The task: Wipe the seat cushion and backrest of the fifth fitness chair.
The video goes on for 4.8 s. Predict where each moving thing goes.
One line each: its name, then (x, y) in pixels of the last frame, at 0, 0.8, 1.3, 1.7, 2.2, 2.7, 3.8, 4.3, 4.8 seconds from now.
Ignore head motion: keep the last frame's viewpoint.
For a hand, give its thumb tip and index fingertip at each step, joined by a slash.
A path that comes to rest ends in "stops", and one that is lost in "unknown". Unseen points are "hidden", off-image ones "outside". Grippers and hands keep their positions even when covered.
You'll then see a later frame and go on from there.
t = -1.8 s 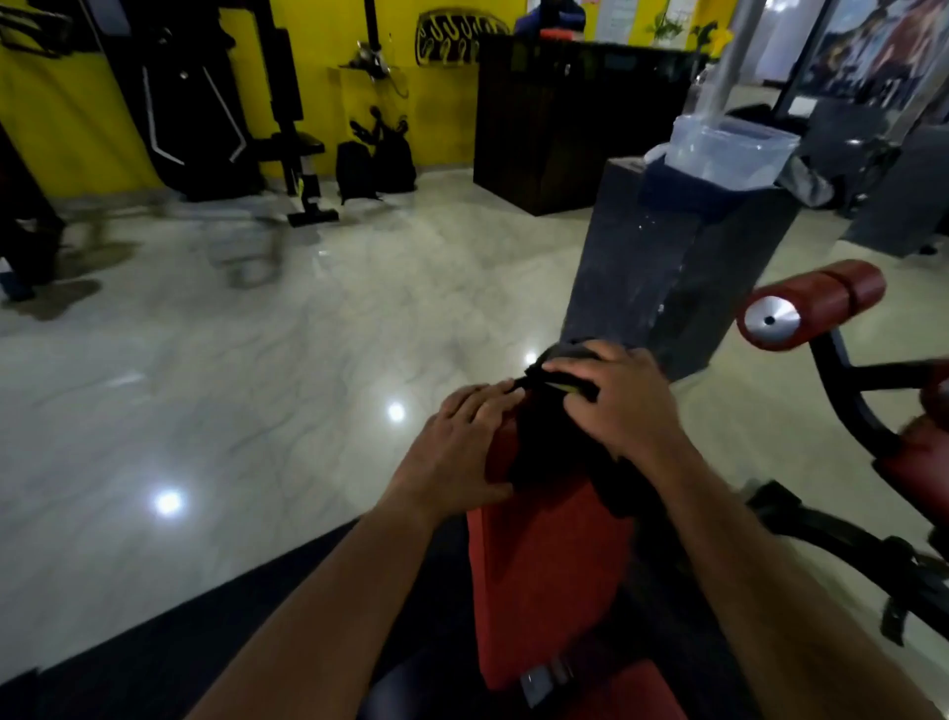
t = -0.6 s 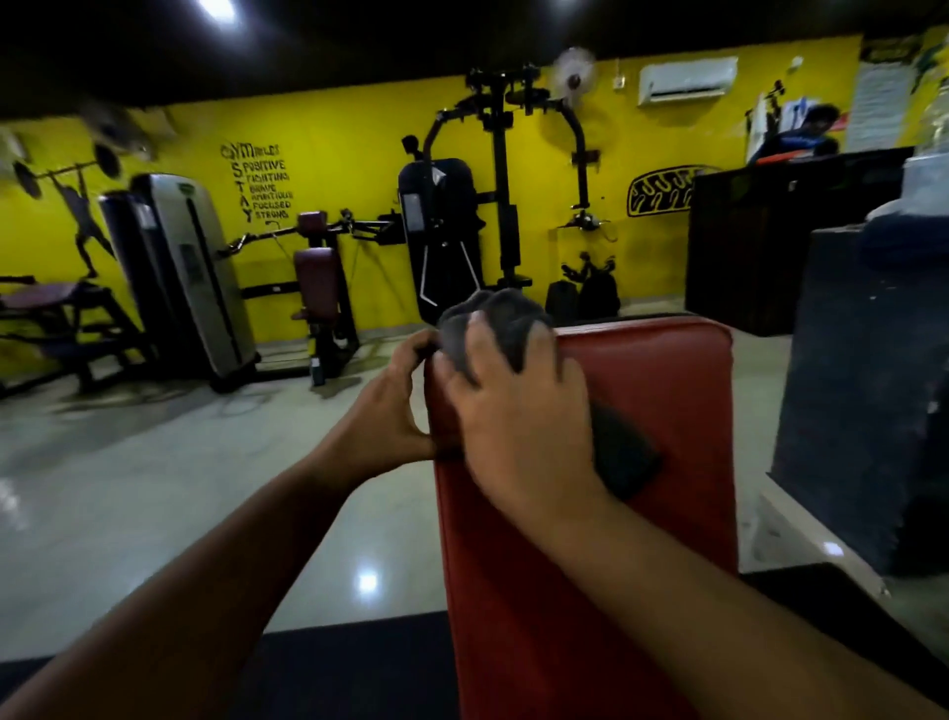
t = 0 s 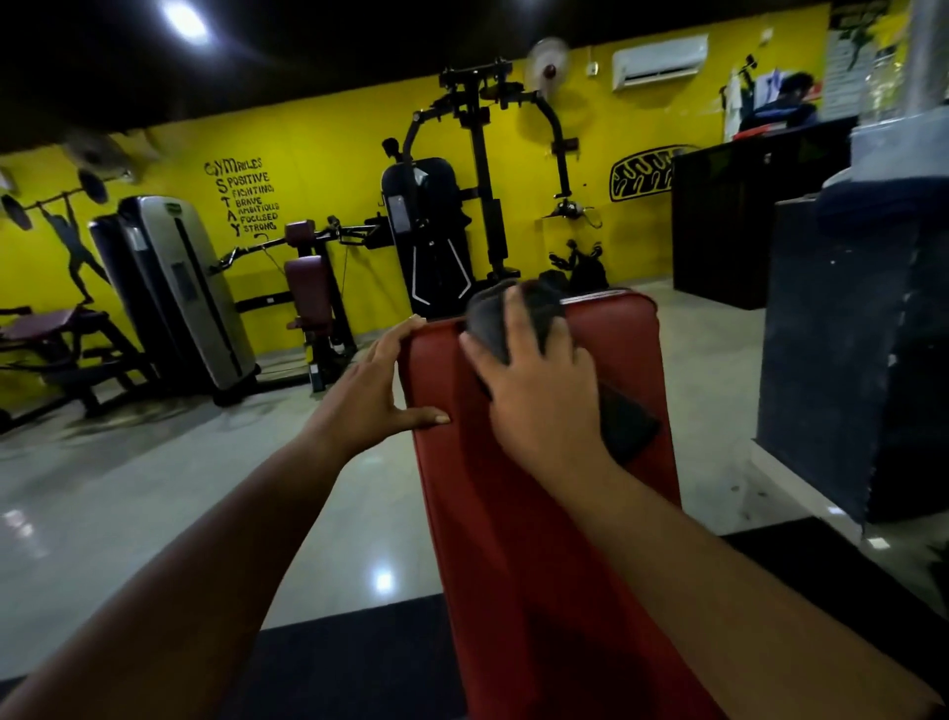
dark grey cleaning cloth: (526, 327) (605, 346) (569, 385) (462, 434) (593, 410) (619, 414) (466, 488) (631, 440) (628, 484)
left hand: (455, 417)/(426, 318) (494, 322)/(518, 294) (488, 334)/(509, 289) (486, 333)/(510, 292) (493, 385)/(534, 346) (493, 391)/(533, 354) (515, 402)/(563, 381) (515, 403)/(561, 383) (521, 407)/(560, 379)
right hand: (502, 393)/(476, 337) (552, 383)/(560, 330) (544, 427)/(526, 370) (424, 496)/(413, 432) (549, 463)/(542, 400) (582, 455)/(574, 411) (445, 553)/(425, 494) (624, 500)/(597, 436) (576, 504)/(604, 438)

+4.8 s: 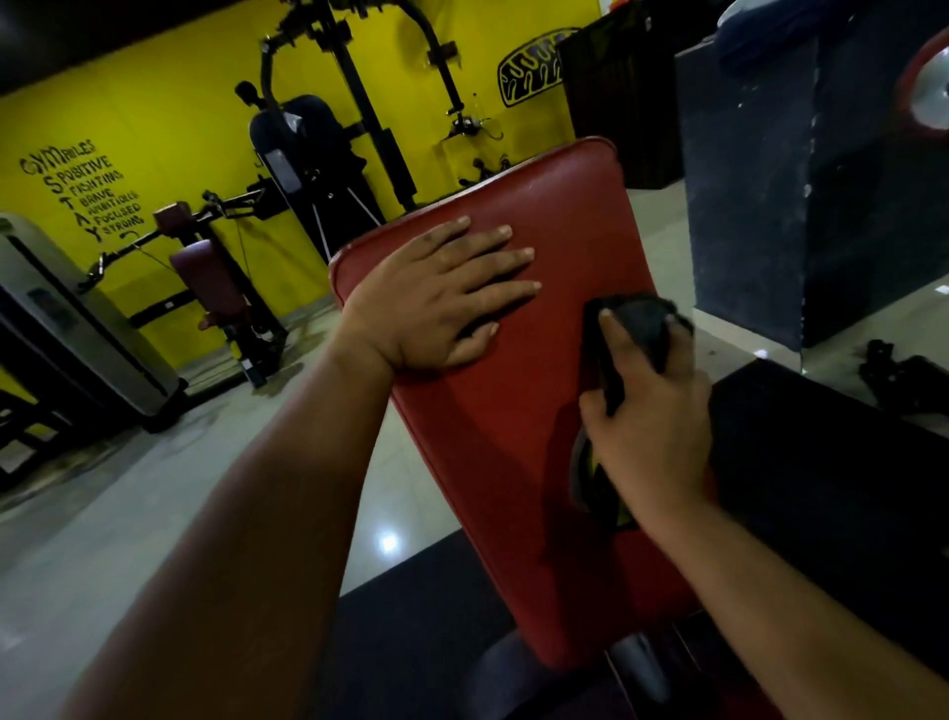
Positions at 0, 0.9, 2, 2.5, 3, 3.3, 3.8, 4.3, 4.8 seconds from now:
dark grey cleaning cloth: (630, 356) (575, 415) (516, 459) (587, 466) (679, 437) (571, 495) (481, 568) (602, 510) (723, 463)
left hand: (496, 307)/(531, 264) (500, 339)/(540, 288) (513, 358)/(546, 314) (512, 363)/(550, 321) (511, 367)/(547, 322) (516, 379)/(542, 326) (526, 387)/(550, 331) (539, 416)/(572, 360) (561, 450)/(580, 397)
right hand: (580, 395)/(594, 315) (577, 455)/(529, 426) (478, 551)/(476, 459) (600, 521)/(550, 494) (648, 462)/(655, 395) (528, 521)/(552, 445) (471, 694)/(440, 587) (616, 569)/(562, 538) (701, 506)/(688, 438)

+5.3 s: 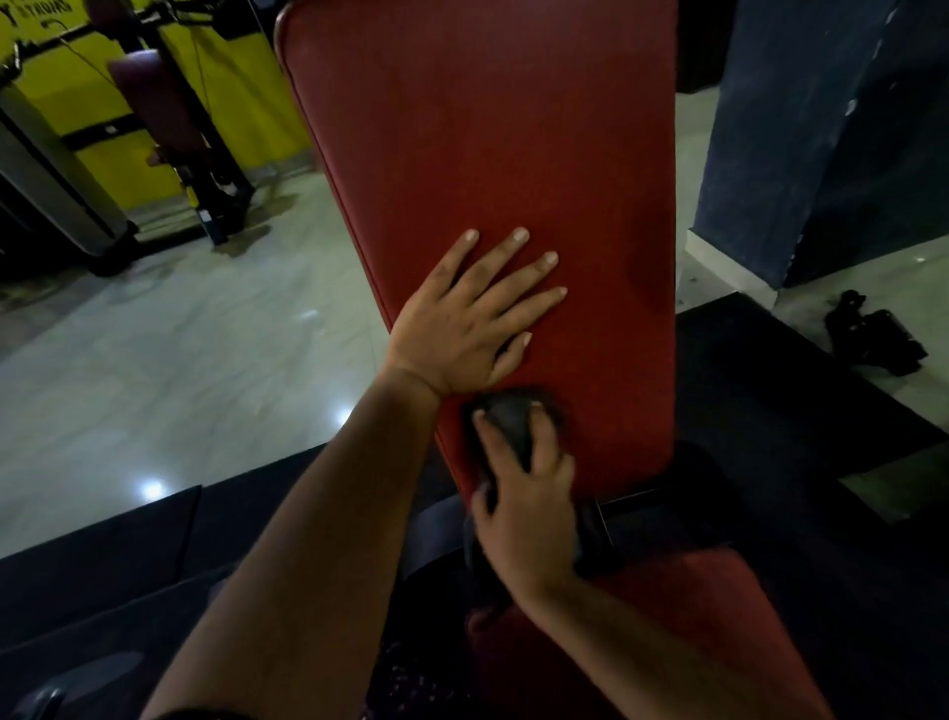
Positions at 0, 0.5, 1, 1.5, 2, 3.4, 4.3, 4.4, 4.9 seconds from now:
dark grey cleaning cloth: (512, 430) (480, 464) (693, 371) (557, 439) (507, 488) (505, 496) (727, 437) (664, 470) (484, 558)
left hand: (527, 317)/(555, 267) (525, 328)/(551, 265) (523, 331)/(555, 268) (523, 332)/(553, 269) (525, 338)/(563, 288) (530, 349)/(562, 292) (531, 356)/(556, 296) stops
right hand: (474, 490)/(477, 413) (473, 507)/(435, 477) (683, 407)/(655, 364) (520, 455)/(573, 392) (518, 515)/(482, 496) (459, 551)/(463, 478) (683, 476)/(687, 408) (654, 481)/(693, 410) (483, 526)/(543, 504)

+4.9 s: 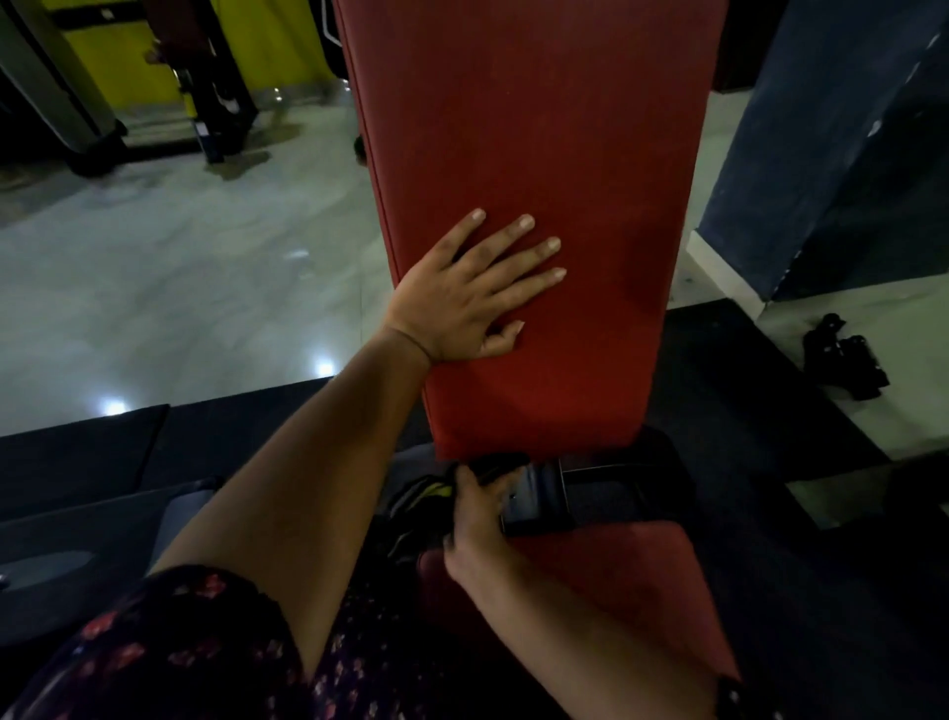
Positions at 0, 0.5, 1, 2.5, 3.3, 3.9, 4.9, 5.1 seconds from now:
dark grey cleaning cloth: (445, 500) (629, 484) (635, 431) (686, 226) (721, 25) outside outside outside
left hand: (523, 308)/(559, 251) (557, 279)/(599, 229) (582, 164)/(615, 80) (526, 108)/outside (520, 117)/(532, 15) (514, 126)/(520, 21) (478, 168)/(467, 91) (456, 198)/(423, 136)
right hand: (449, 470)/(510, 459) (637, 460)/(673, 438) (628, 408)/(658, 371) (671, 225)/(728, 126) outside outside outside outside

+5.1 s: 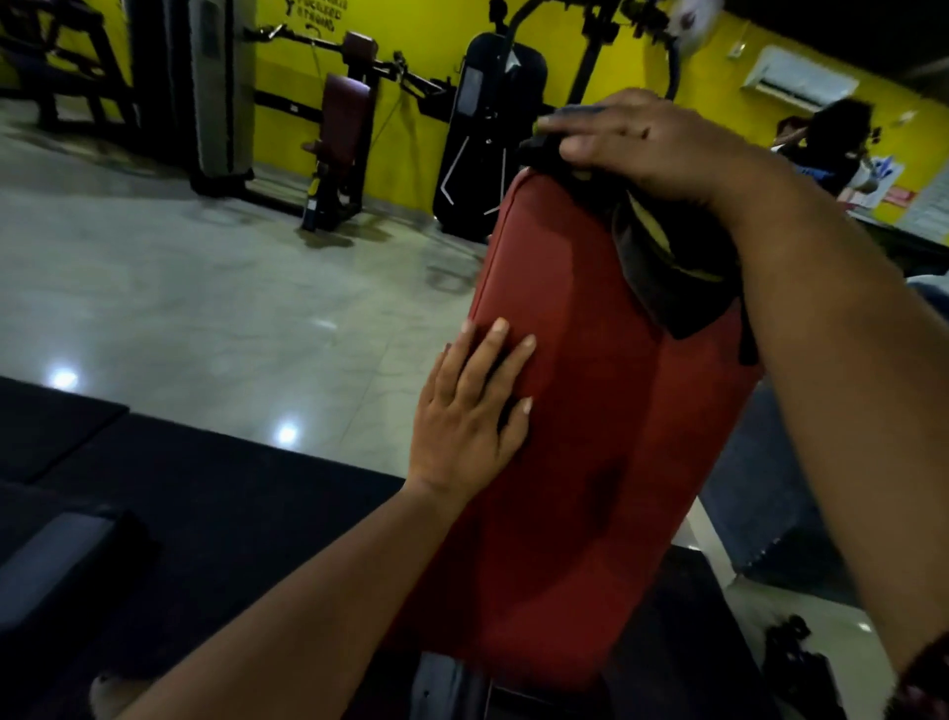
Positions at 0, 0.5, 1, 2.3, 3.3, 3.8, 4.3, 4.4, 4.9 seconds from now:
dark grey cleaning cloth: (645, 230) (596, 202) (573, 214) (488, 386) (550, 361) (478, 513) (473, 572) (450, 608) (472, 654)
left hand: (524, 389)/(522, 335) (510, 450)/(446, 365) (509, 481)/(445, 379) (480, 646)/(501, 576) (476, 423)/(507, 369) (555, 338)/(594, 294) (558, 390)/(573, 321) (548, 410)/(564, 340) (521, 470)/(539, 406)
right hand: (549, 148)/(531, 125) (540, 146)/(563, 75) (544, 204)/(550, 111) (413, 405)/(408, 369) (523, 423)/(556, 347) (390, 500)/(383, 454) (382, 579)/(376, 543) (367, 613)/(357, 578) (425, 708)/(394, 678)

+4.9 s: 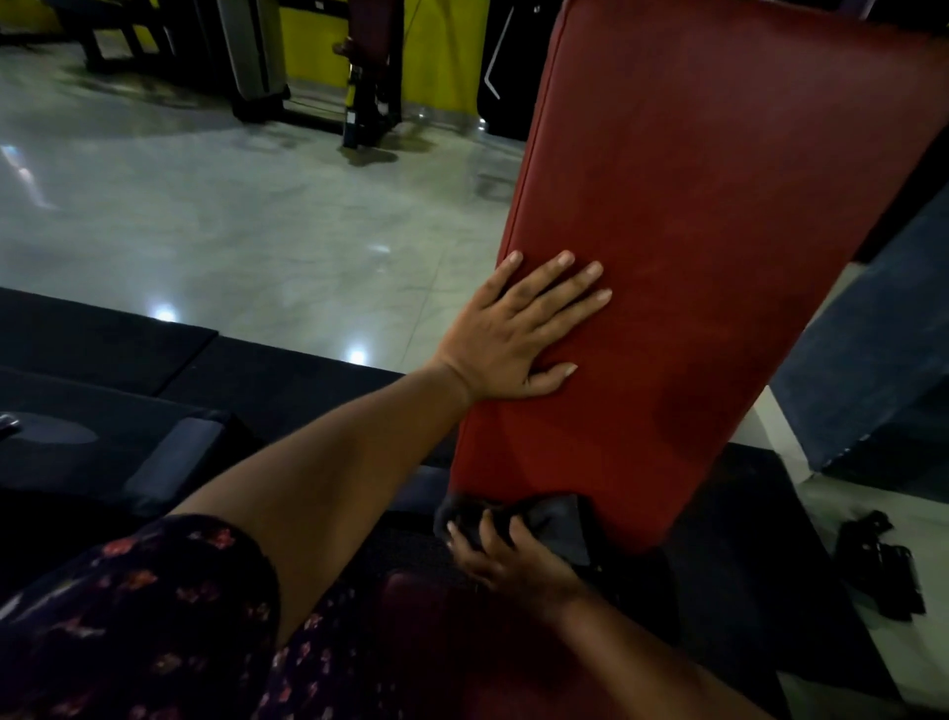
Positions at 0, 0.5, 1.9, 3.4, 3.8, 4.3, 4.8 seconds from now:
dark grey cleaning cloth: (534, 524) (568, 545) (641, 602) (888, 11) (855, 40) (849, 22) outside
left hand: (576, 348)/(594, 279) (575, 345)/(594, 280) (575, 442)/(620, 417) (693, 60)/outside (690, 62)/outside (678, 81)/outside (624, 109)/outside
right hand: (493, 564)/(464, 540) (522, 587)/(495, 554) (658, 537)/(660, 540) outside outside outside outside

